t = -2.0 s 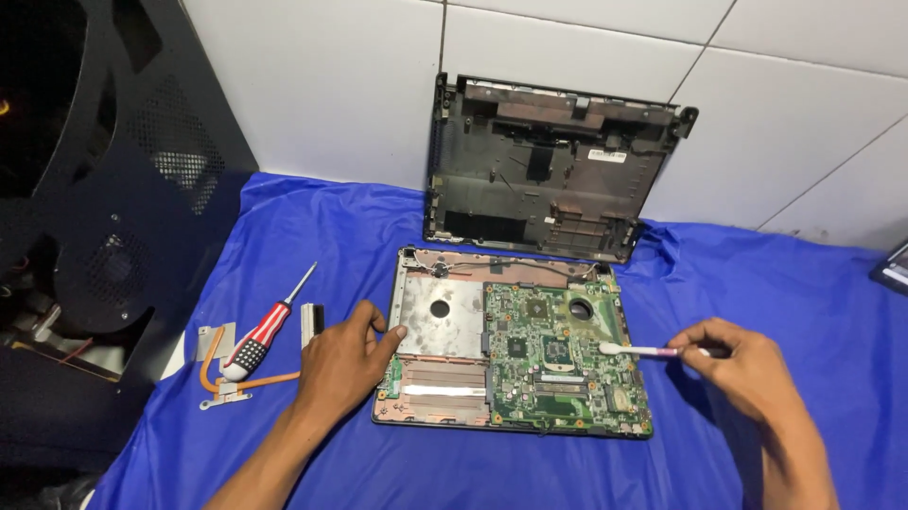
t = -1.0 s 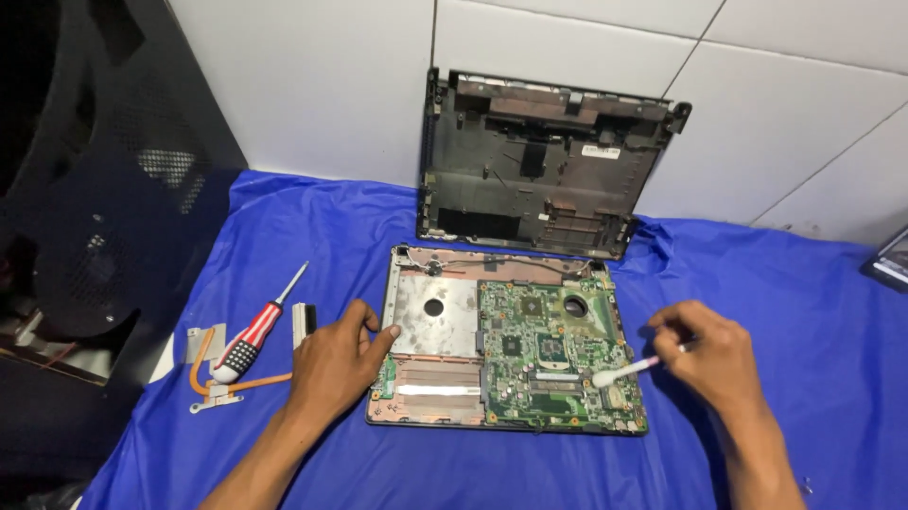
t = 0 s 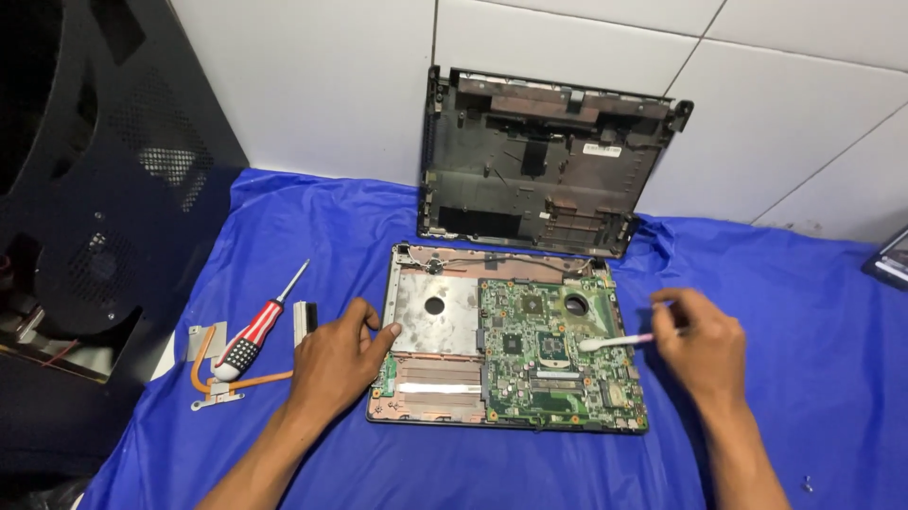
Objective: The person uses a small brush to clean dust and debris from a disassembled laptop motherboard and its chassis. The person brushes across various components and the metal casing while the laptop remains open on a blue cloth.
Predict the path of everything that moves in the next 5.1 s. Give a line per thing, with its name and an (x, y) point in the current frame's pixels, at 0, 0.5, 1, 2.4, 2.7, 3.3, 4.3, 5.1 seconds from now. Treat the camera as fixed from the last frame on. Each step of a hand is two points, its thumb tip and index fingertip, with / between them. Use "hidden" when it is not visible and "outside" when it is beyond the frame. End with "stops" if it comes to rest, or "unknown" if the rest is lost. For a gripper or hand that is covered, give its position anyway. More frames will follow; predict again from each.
white and pink toothbrush: (629, 340) (630, 332) (616, 332) (568, 314) (563, 289) (552, 297) (560, 348) (549, 367)
right hand: (661, 308)/(653, 301) (664, 303)/(658, 295) (654, 304)/(648, 296) (589, 323)/(593, 319) (592, 315)/(588, 300) (586, 315)/(573, 306) (599, 346)/(581, 345) (581, 361)/(576, 360)

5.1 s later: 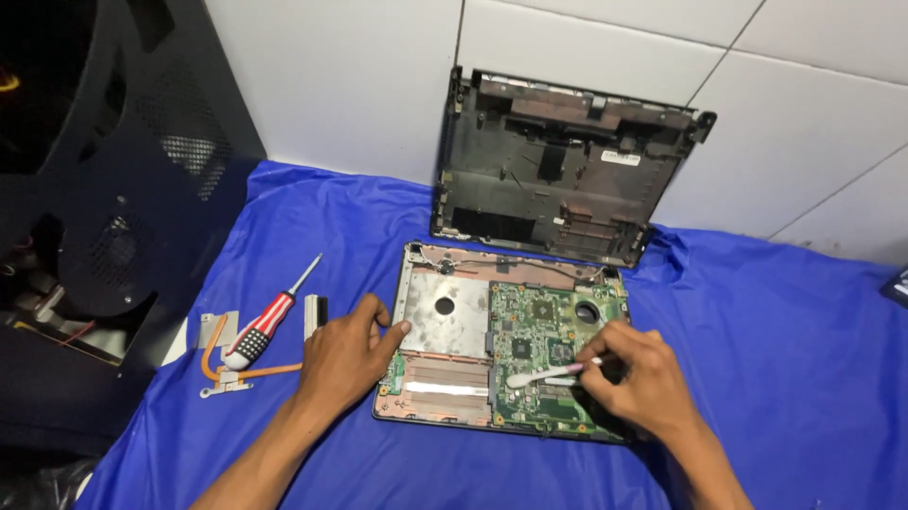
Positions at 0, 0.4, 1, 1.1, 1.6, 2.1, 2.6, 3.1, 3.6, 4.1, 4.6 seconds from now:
white and pink toothbrush: (556, 373) (570, 369) (564, 388) (559, 378) (568, 380) (572, 385) (571, 364) (553, 371) (537, 380) (555, 371) (568, 362)
right hand: (589, 368)/(584, 367) (606, 368)/(605, 368) (591, 376)/(591, 379) (586, 369)/(586, 374) (602, 373)/(595, 373) (606, 374)/(597, 375) (596, 350)/(609, 367) (569, 362)/(587, 367) (556, 365)/(573, 374) (575, 356)/(585, 366) (590, 346)/(600, 358)

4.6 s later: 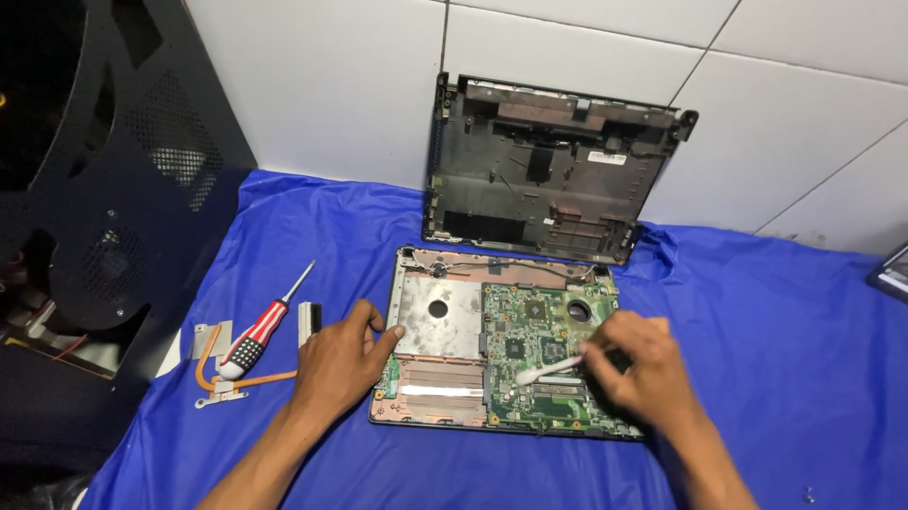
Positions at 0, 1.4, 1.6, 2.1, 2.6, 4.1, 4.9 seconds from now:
white and pink toothbrush: (562, 364) (561, 381) (572, 374) (591, 375) (585, 382) (576, 392) (572, 373)
right hand: (583, 348)/(593, 359) (585, 356)/(591, 372) (599, 349)/(611, 366) (615, 352)/(627, 363) (609, 355)/(618, 367) (606, 358)/(620, 374) (589, 344)/(614, 363)

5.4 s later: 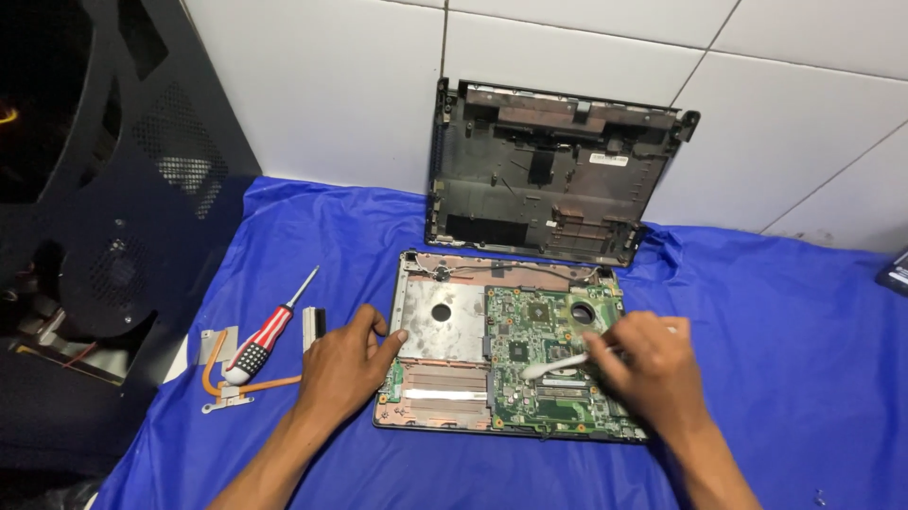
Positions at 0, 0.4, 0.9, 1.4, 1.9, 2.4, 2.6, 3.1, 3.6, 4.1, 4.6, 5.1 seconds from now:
white and pink toothbrush: (569, 361) (534, 387) (539, 379) (545, 372) (561, 357) (570, 340) (537, 373) (552, 351) (558, 370) (542, 379) stops
right hand: (586, 339)/(615, 353) (549, 358)/(582, 371) (553, 358)/(584, 367) (558, 364)/(583, 361) (575, 352)/(598, 353) (587, 337)/(610, 341) (552, 367)/(577, 368) (571, 348)/(589, 354) (579, 354)/(585, 359) (561, 369)/(578, 373) (558, 378)/(577, 372) (557, 380)/(577, 376)

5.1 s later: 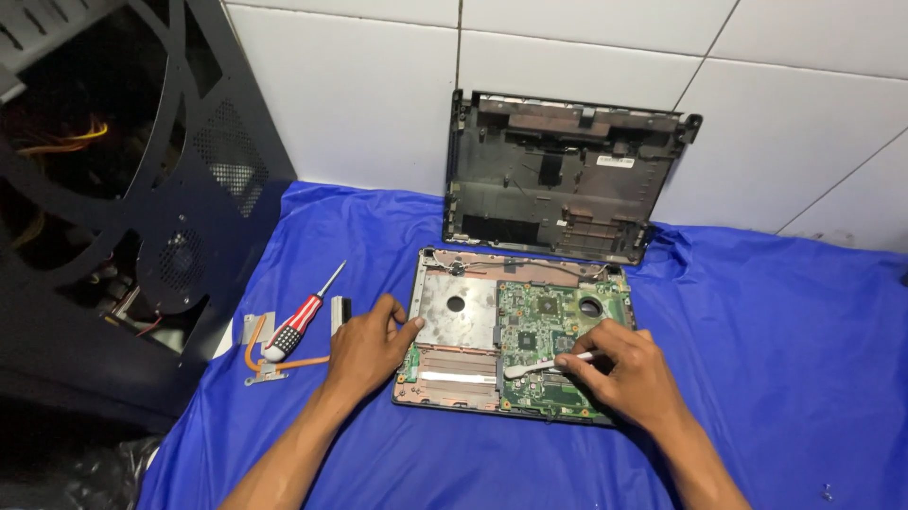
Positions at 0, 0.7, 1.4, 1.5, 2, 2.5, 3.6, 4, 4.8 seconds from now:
white and pink toothbrush: (546, 364) (546, 346) (567, 326) (552, 337) (552, 330) (544, 309) (552, 311) (546, 320) (565, 311)
left hand: (419, 321)/(395, 324) (419, 321)/(397, 326) (429, 320)/(417, 290) (457, 340)/(449, 305) (500, 398)/(495, 331) stops
right hand: (560, 364)/(579, 361) (564, 350)/(574, 348) (588, 334)/(588, 323) (577, 344)/(573, 341) (574, 341)/(572, 335) (587, 347)/(566, 313) (557, 363)/(559, 327) (549, 368)/(555, 339) (593, 348)/(580, 333)

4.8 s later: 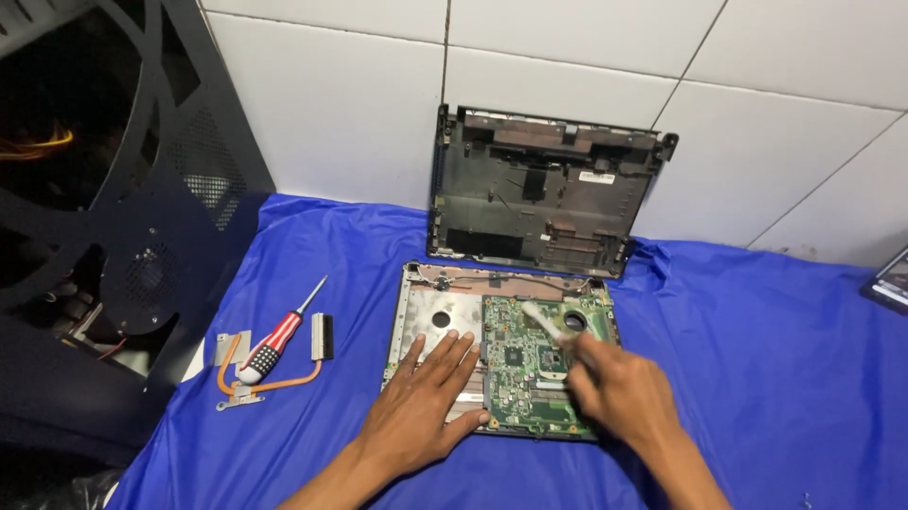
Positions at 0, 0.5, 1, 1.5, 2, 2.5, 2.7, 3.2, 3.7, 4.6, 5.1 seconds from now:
white and pink toothbrush: (550, 327) (575, 336) (567, 333) (570, 320) (562, 332) (544, 339) (548, 327) (583, 339) (576, 350) (578, 361) (603, 373)
left hand: (488, 416)/(479, 347) (487, 415)/(479, 347) (487, 416)/(479, 348) (486, 416)/(479, 347) (488, 414)/(478, 346) (486, 417)/(479, 347) (486, 417)/(480, 347) (487, 412)/(477, 345) (424, 357)/(416, 308) (440, 375)/(439, 321) (439, 373)/(439, 321)
right hand: (580, 364)/(566, 350) (604, 353)/(599, 343) (595, 347)/(591, 338) (593, 354)/(584, 339) (570, 373)/(576, 360) (561, 378)/(563, 364) (569, 363)/(562, 349) (615, 347)/(601, 336) (602, 354)/(600, 351) (596, 357)/(609, 359) (630, 354)/(648, 372)

